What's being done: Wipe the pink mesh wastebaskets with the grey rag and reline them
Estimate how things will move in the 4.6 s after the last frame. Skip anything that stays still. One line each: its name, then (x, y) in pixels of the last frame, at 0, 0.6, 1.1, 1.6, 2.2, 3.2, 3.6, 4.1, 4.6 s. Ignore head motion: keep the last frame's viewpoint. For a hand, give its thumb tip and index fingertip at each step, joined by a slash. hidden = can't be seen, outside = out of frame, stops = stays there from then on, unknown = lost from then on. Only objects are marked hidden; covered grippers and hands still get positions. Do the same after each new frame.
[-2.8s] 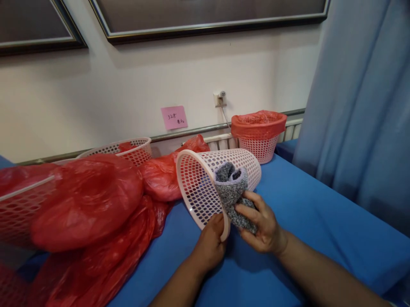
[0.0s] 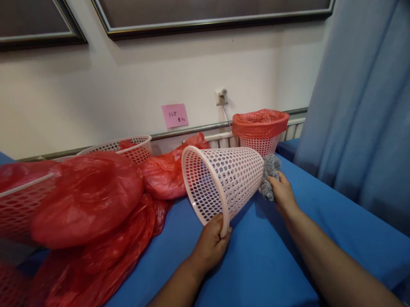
grey rag: (270, 174) (270, 171) (232, 194) (269, 175) (270, 171) (257, 175) (237, 186) (235, 194) (269, 173)
left hand: (232, 228)/(239, 211) (226, 231)/(242, 211) (229, 223)/(231, 210) (225, 222)/(230, 209) (223, 224)/(236, 209) (231, 230)/(243, 220) (226, 223)/(230, 210) (228, 237)/(239, 213) (223, 234)/(238, 208)
right hand: (267, 175)/(269, 169) (265, 179)/(266, 170) (240, 230)/(227, 211) (265, 177)/(268, 170) (264, 179)/(267, 170) (258, 192)/(259, 174) (247, 209)/(237, 193) (245, 227)/(235, 207) (265, 177)/(267, 167)

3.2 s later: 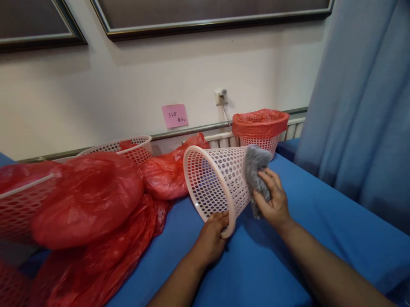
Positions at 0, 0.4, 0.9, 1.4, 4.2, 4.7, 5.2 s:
grey rag: (257, 175) (237, 185) (235, 194) (269, 173) (244, 178) (234, 192) (233, 192)
left hand: (232, 230)/(243, 220) (226, 222)/(230, 210) (228, 237)/(240, 213) (223, 234)/(239, 208) (229, 225)/(232, 211) (230, 231)/(239, 210) (227, 231)/(241, 207)
right hand: (258, 191)/(259, 173) (248, 208)/(237, 192) (245, 227)/(235, 207) (265, 177)/(267, 167) (253, 201)/(248, 184) (245, 220)/(236, 201) unknown

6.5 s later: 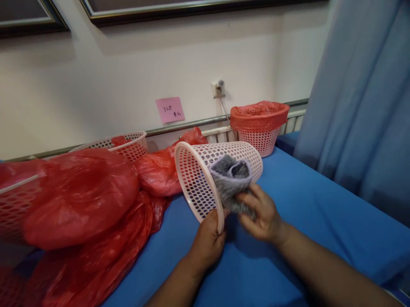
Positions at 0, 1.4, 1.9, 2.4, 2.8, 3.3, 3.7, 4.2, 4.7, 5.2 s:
grey rag: (231, 183) (237, 180) (267, 170) (226, 202) (270, 168) (242, 174) (253, 168) (252, 169) (235, 187) (247, 168)
left hand: (227, 226)/(236, 209) (227, 224)/(235, 207) (228, 228)/(239, 214) (232, 228)/(234, 217) (226, 220)/(231, 204) (226, 223)/(236, 204) (227, 226)/(239, 209) (224, 220)/(227, 206) (227, 229)/(238, 205) (228, 233)/(242, 213)
right hand: (245, 210)/(237, 193) (244, 208)/(237, 189) (264, 172)/(265, 164) (242, 241)/(222, 228) (266, 171)/(267, 162) (251, 197)/(244, 181) (255, 186)/(253, 171) (256, 189)/(251, 175) (247, 212)/(236, 196) (254, 193)/(249, 175)

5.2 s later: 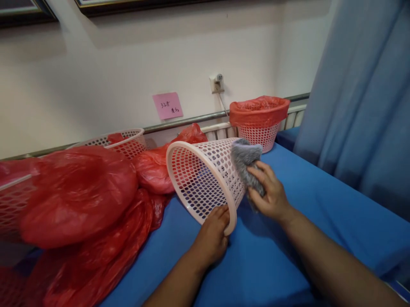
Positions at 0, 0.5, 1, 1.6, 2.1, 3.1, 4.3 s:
grey rag: (247, 165) (233, 178) (224, 195) (243, 172) (266, 165) (261, 166) (264, 158)
left hand: (227, 230)/(242, 210) (217, 216)/(218, 201) (225, 225)/(228, 211) (231, 227)/(237, 210) (229, 227)/(240, 211) (224, 217)/(226, 199) (214, 213)/(225, 201)
right hand: (253, 190)/(249, 172) (245, 202)/(236, 185) (239, 229)/(226, 214) (249, 196)/(244, 177) (262, 170)/(262, 160) (259, 176)/(259, 158) (258, 163)/(259, 154)

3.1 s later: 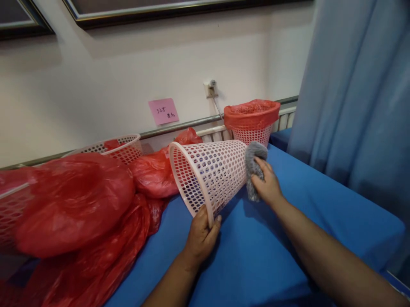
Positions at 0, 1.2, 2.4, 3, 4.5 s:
grey rag: (255, 166) (257, 159) (222, 185) (225, 183) (257, 161)
left hand: (220, 217)/(222, 200) (212, 215)/(222, 202) (221, 224)/(229, 202) (222, 226)/(233, 207) (219, 226)/(229, 214)
right hand: (253, 176)/(253, 159) (252, 164)/(253, 155) (234, 210)/(222, 196) (236, 207)/(225, 190) (253, 165)/(253, 157)

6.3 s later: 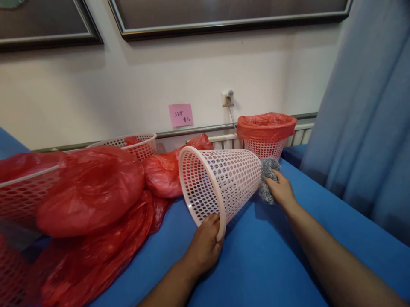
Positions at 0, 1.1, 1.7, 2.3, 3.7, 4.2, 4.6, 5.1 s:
grey rag: (268, 176) (248, 180) (263, 175) (269, 175) (269, 173) (232, 201) (252, 175) (232, 195)
left hand: (222, 235)/(234, 223) (226, 233)/(236, 216) (220, 233)/(235, 213) (222, 231)/(237, 219) (221, 233)/(238, 215) (228, 234)/(237, 218) (224, 226)/(231, 212) (226, 233)/(241, 216)
right hand: (265, 178)/(265, 169) (252, 198)/(248, 179) (262, 181)/(261, 168) (264, 178)/(265, 167) (264, 178)/(265, 169) (242, 237)/(228, 216) (256, 194)/(250, 178) (240, 223)/(230, 203)

